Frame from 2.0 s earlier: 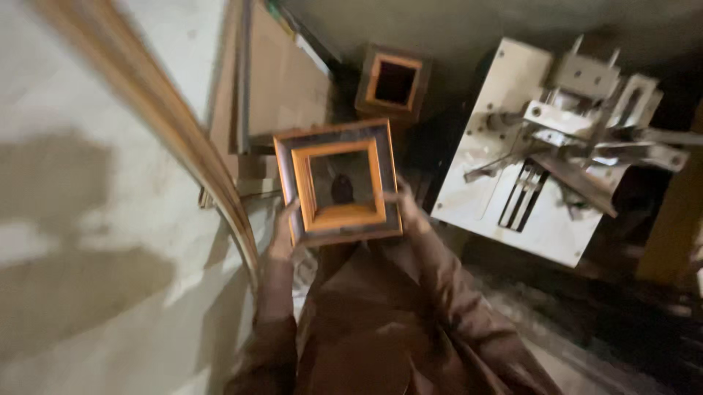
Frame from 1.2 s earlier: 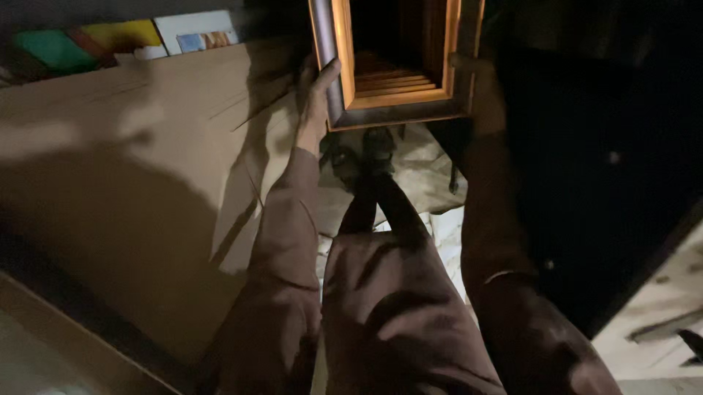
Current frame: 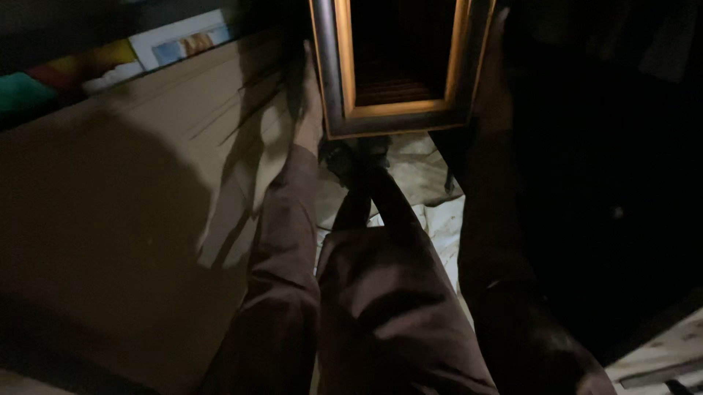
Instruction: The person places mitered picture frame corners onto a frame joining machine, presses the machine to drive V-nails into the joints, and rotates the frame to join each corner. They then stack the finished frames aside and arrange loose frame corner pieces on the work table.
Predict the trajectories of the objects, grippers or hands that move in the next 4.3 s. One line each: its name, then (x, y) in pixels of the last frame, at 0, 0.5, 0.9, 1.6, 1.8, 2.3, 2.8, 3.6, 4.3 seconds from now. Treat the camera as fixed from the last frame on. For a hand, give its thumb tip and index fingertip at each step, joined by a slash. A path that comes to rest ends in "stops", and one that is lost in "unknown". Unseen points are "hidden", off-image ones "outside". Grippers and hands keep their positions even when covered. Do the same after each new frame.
left hand: (305, 19)/(322, 9) (256, 97)/(276, 92) (311, 110)/(341, 84) (292, 177)/(328, 143) (309, 250)/(341, 224) (455, 348)/(458, 317) outside outside outside
right hand: outside (530, 83)/(529, 41) (498, 83)/(457, 52) (444, 157)/(420, 126) (436, 268)/(423, 237) outside (493, 379)/(493, 376) (529, 394)/(507, 381) outside

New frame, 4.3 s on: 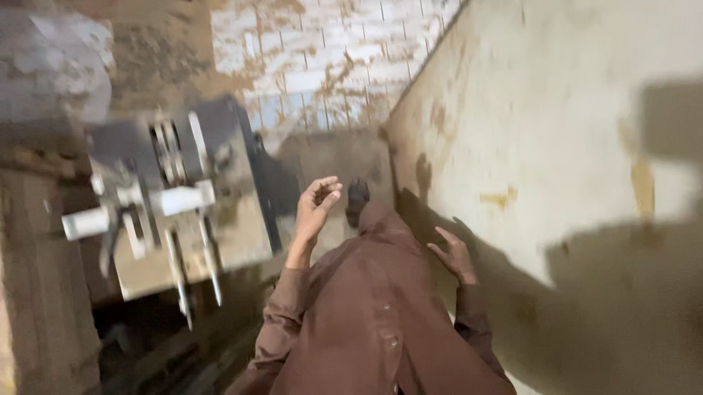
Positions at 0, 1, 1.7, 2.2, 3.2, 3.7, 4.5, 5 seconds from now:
bundle of black and orange mitered frame pieces: hidden hidden hidden hidden (496, 135) (496, 135) (476, 146) (473, 149)
left hand: (337, 194)/(335, 180) outside outside outside (494, 117)/(497, 121) (475, 134)/(479, 138) (464, 173)/(482, 181) (459, 172)/(485, 181)
right hand: (428, 243)/(437, 224) outside outside outside/(431, 3) (472, 141)/(461, 152) (447, 165)/(435, 176) (449, 170)/(432, 175) (450, 176)/(439, 186)

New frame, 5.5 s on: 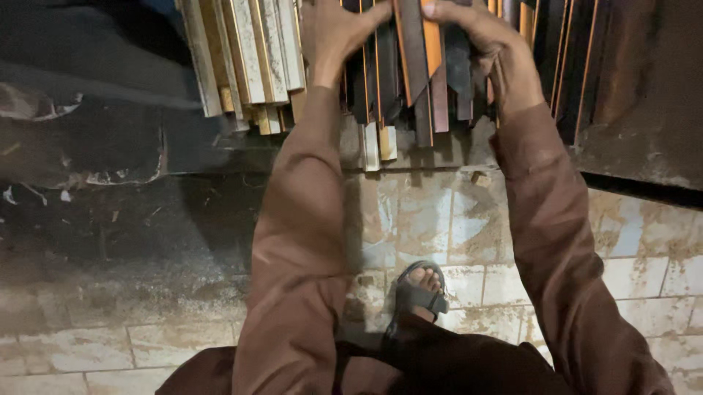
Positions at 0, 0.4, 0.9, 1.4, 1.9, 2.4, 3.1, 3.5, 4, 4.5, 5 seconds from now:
bundle of black and orange mitered frame pieces: (409, 57) (417, 63) (409, 80) (402, 84) (342, 200) hidden hidden hidden hidden hidden hidden
left hand: (391, 8)/outside (390, 16)/outside (365, 47)/(373, 24) (354, 55)/(376, 52) (309, 175)/(336, 143) outside unknown
right hand: (430, 19)/(425, 8) (473, 17)/(448, 6) (472, 24)/(435, 21) (460, 25)/(434, 25) (417, 160)/(396, 118) outside/(257, 335) unknown

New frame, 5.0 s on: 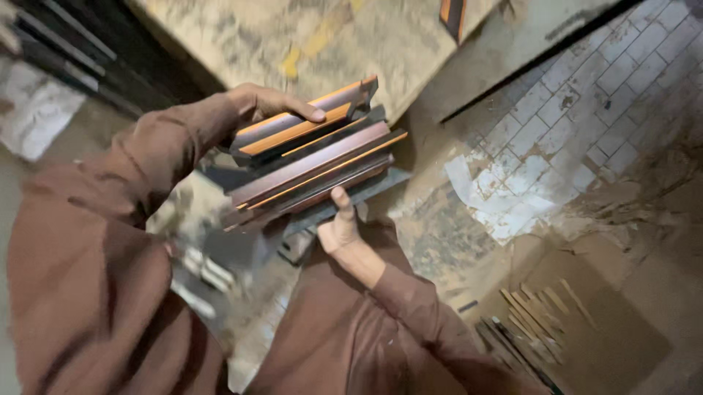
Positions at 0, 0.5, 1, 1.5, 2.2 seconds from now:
bundle of black and orange mitered frame pieces: (313, 159) (293, 42) (295, 33) (278, 16) (288, 20)
single dark mitered frame piece: hidden hidden hidden (233, 36) (253, 18)
left hand: (319, 117)/(323, 131) (315, 16)/(321, 41) (328, 30)/(357, 7) (235, 71)/(241, 45) (225, 20)/(231, 12)
right hand: (337, 189)/(326, 167) (276, 53)/(260, 54) (288, 85)/(245, 98) (324, 41)/(324, 9) (307, 25)/outside

